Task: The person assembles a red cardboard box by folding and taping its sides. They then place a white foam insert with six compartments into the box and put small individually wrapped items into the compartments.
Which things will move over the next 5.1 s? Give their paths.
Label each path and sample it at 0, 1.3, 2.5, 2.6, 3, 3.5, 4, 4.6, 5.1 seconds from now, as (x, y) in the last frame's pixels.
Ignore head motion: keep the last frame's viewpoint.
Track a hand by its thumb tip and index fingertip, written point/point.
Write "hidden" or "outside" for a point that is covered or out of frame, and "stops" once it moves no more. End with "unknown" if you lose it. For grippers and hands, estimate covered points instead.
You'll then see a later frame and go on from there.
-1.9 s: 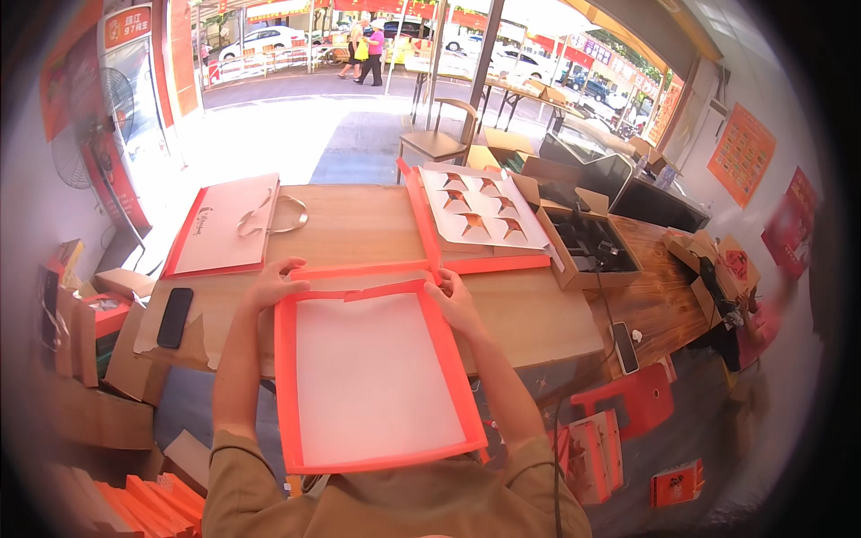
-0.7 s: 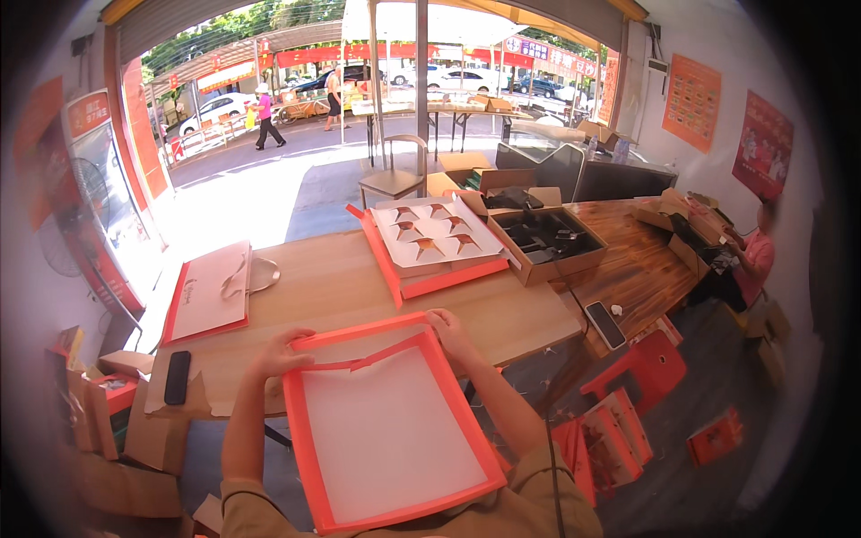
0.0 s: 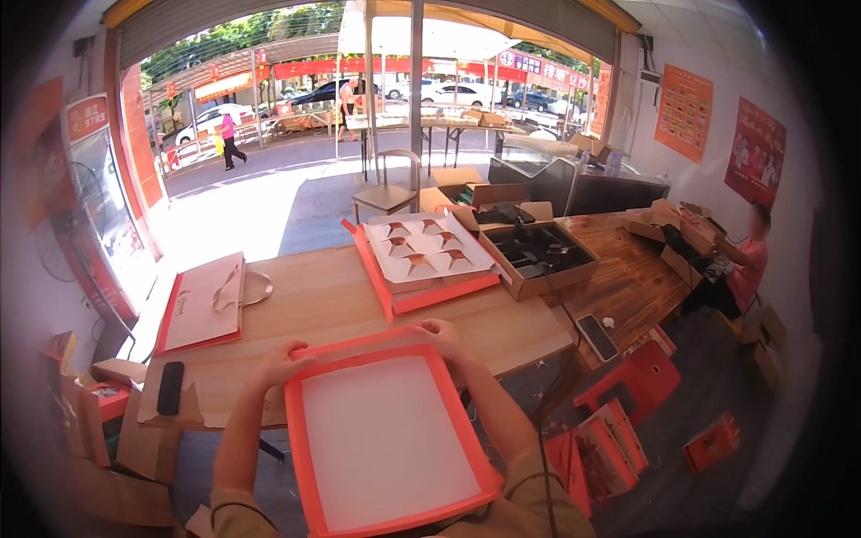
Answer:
red cardboard box tray: (387, 433) (385, 437) (385, 439) (384, 440) (380, 432) (384, 440) (384, 447) stops
left hand: (314, 359)/(304, 346) (313, 362)/(294, 345) (294, 355)/(298, 358) (296, 355)/(299, 354) (301, 355)/(303, 341) (291, 364)/(302, 348) (315, 386)/(311, 367) stops
right hand: (413, 327)/(413, 327) (407, 348)/(419, 321) (425, 343)/(429, 328) (427, 339)/(428, 328) (435, 315)/(438, 335) (440, 345)/(432, 327) (424, 368)/(422, 343) (418, 372)/(416, 354) (418, 365)/(417, 357)

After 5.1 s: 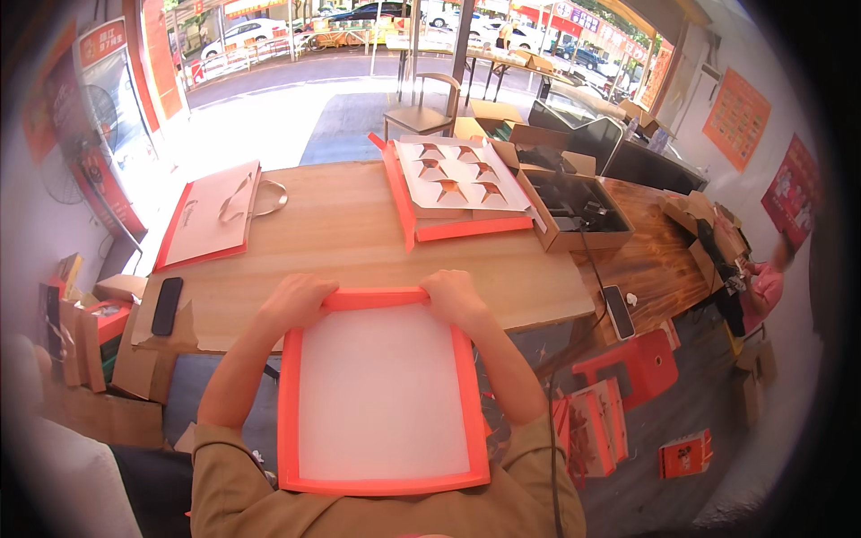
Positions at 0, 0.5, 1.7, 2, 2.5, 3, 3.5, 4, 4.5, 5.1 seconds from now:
red cardboard box tray: (381, 393) (380, 389) (364, 382) (365, 382) (328, 288) (334, 306) (334, 323) (312, 276) (325, 273) (321, 276)
left hand: (323, 309)/(322, 296) (312, 311)/(325, 292) (314, 298)/(325, 282) (312, 297)/(317, 284) (231, 262)/(232, 252) (245, 328)/(245, 310) (257, 398)/(246, 350) (227, 345)/(223, 317) (224, 315)/(230, 295) (218, 311)/(220, 298)
right hand: (433, 302)/(433, 293) (424, 303)/(429, 290) (414, 305)/(420, 295) (421, 275)/(420, 263) (457, 300)/(444, 286) (416, 316)/(429, 278) (424, 318)/(430, 282) (424, 319)/(419, 289) (442, 254)/(446, 231) (457, 226)/(462, 202)

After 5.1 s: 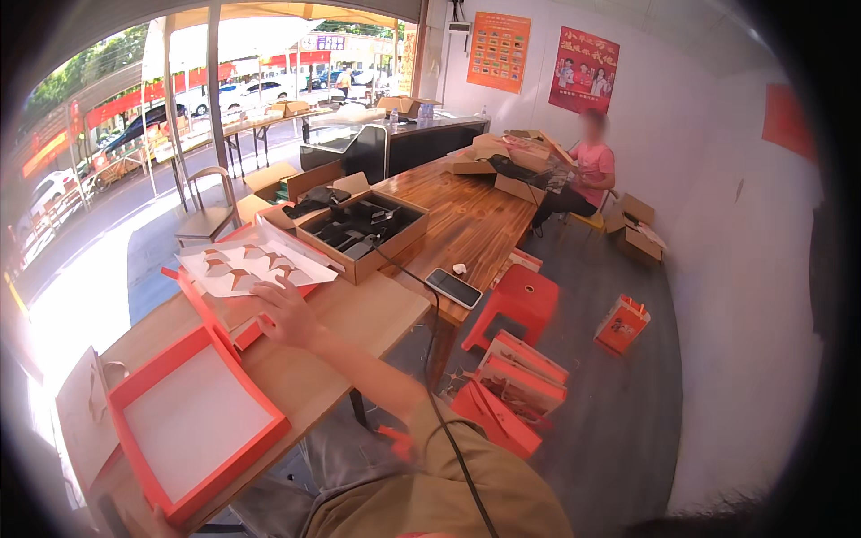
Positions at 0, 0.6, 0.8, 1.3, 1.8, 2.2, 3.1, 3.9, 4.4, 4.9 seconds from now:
red cardboard box tray: (195, 424) (224, 434) (224, 434) (232, 446) (248, 439) (232, 446) (232, 446) (232, 446) (262, 424) (273, 425)
white six-compartment insert: (253, 265) (323, 262) (341, 256) (289, 305) (323, 309) (314, 381) (256, 438) (252, 451) (241, 471) (240, 446)
left hand: (148, 503)/(142, 489) outside/(261, 515) outside/(293, 523) (235, 512)/(188, 496) (224, 516)/(193, 499) (233, 492)/(197, 461) (193, 514)/(195, 503) outside outside (260, 530)/(241, 523)
right hand: (264, 315)/(254, 293) (400, 299)/(415, 277) (449, 311)/(467, 289) (415, 308)/(419, 285) (404, 302)/(394, 299) (394, 334)/(382, 323) (326, 383)/(313, 358) (340, 386)/(317, 355) (268, 337)/(249, 356) (320, 355)/(284, 351)

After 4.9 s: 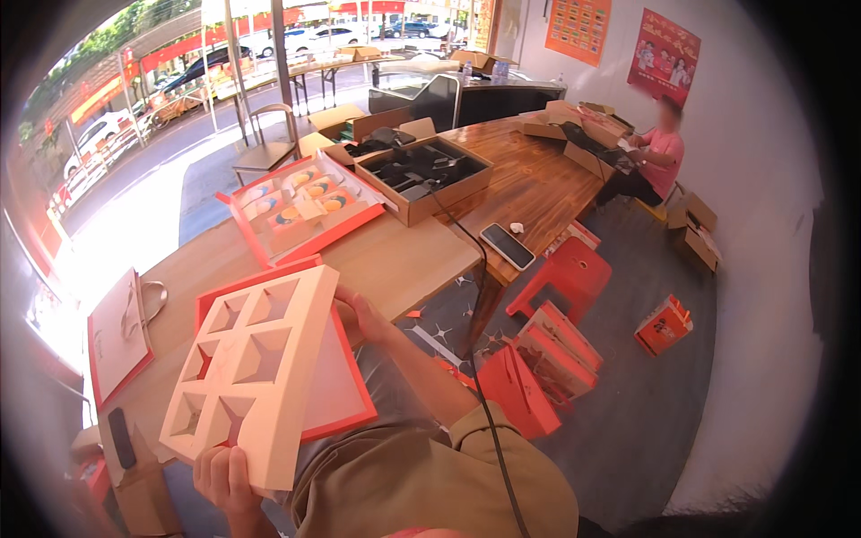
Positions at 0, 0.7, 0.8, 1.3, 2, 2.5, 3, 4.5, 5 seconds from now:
red cardboard box tray: (296, 356) (279, 346) stops
white six-compartment insert: (252, 370) (255, 379) (252, 381) (250, 381) (261, 378) (266, 378) (272, 379) stops
left hand: (256, 458)/(237, 448) (313, 458)/(303, 442) (310, 460)/(302, 444) (314, 457)/(308, 442) (334, 468)/(324, 443) (171, 418)/(166, 401) (202, 418)/(197, 392) (246, 489)/(201, 441) (242, 486)/(207, 440)
right hand: (355, 292)/(320, 284) (337, 286)/(327, 279) (335, 287)/(326, 280) (325, 301)/(319, 295) (322, 309)/(315, 292) (328, 305)/(316, 290) (337, 294)/(324, 272) (356, 325)/(346, 305) (350, 343)/(334, 311)

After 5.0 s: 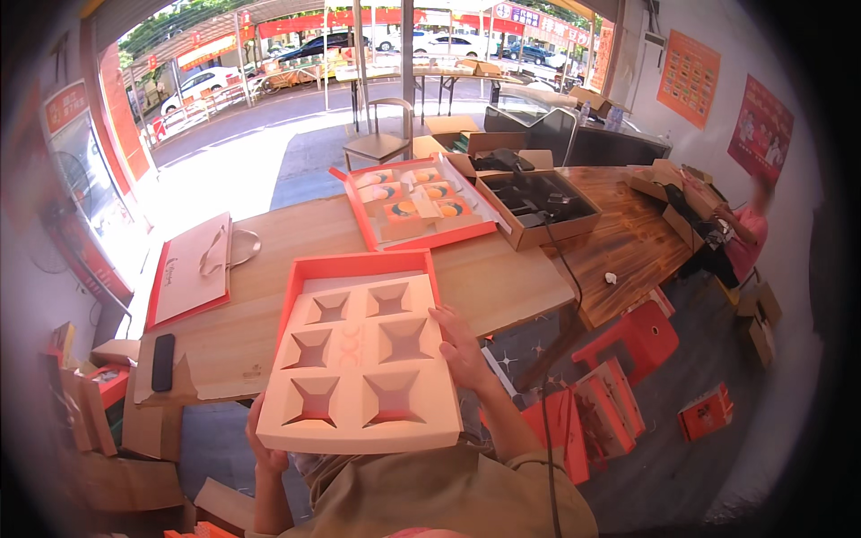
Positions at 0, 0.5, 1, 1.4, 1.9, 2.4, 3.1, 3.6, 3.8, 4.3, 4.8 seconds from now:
white six-compartment insert: (361, 359) (357, 360) (360, 349) (358, 335) stops
left hand: (283, 447)/(262, 393) (283, 445)/(256, 392) (294, 426)/(269, 387) (294, 409)/(272, 384) (295, 412)/(280, 395) (298, 410)/(284, 395) (311, 414)/(292, 394) (320, 423)/(309, 396) (329, 416)/(319, 379) (379, 400)/(392, 351) (408, 395)/(432, 368)
right hand: (441, 345)/(435, 311) (455, 385)/(448, 344) (432, 417)/(452, 369) (439, 400)/(441, 375) (441, 401)/(440, 383) (436, 396)/(441, 377) (430, 409)/(443, 375) (429, 408)/(442, 384) (432, 403)/(438, 387) (434, 401)/(437, 387) (423, 405)/(448, 365)

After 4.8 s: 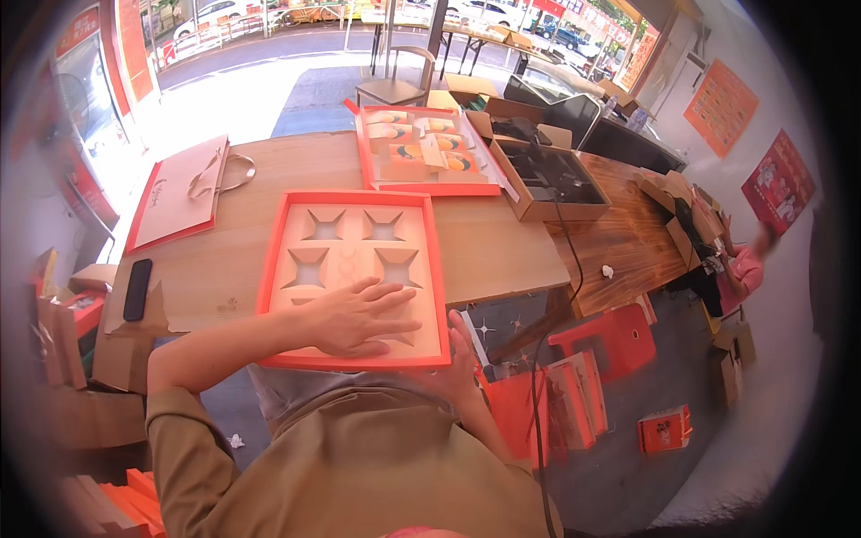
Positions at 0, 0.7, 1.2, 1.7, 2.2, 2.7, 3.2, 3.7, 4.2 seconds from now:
red cardboard box tray: (352, 277) (355, 278) (355, 284) (333, 288) (276, 278) (297, 282) (301, 286) (295, 285) (282, 287)
white six-compartment insert: (351, 276) (353, 277) (353, 284) (333, 286) (275, 278) (294, 282) (297, 285) (290, 286) (277, 288)
small orange printed carton: (406, 155) (406, 155) (406, 155) (406, 155) (406, 155) (406, 155) (406, 155) (419, 156) (450, 263)
left hand: (388, 352)/(417, 326) (397, 353)/(428, 338) (217, 326)/(209, 299) (224, 344)/(230, 330) (169, 270)/(184, 253) (209, 243)/(209, 224) (208, 252)/(206, 233) (201, 253)/(199, 232) (191, 257)/(190, 238)
right hand: (402, 364)/(435, 326) (402, 367)/(436, 341) (425, 391)/(458, 334) (390, 378)/(410, 333) (385, 358)/(399, 321) (405, 298)/(410, 261) (406, 185)/(411, 141) (407, 173)/(418, 138) (440, 268)/(473, 244)

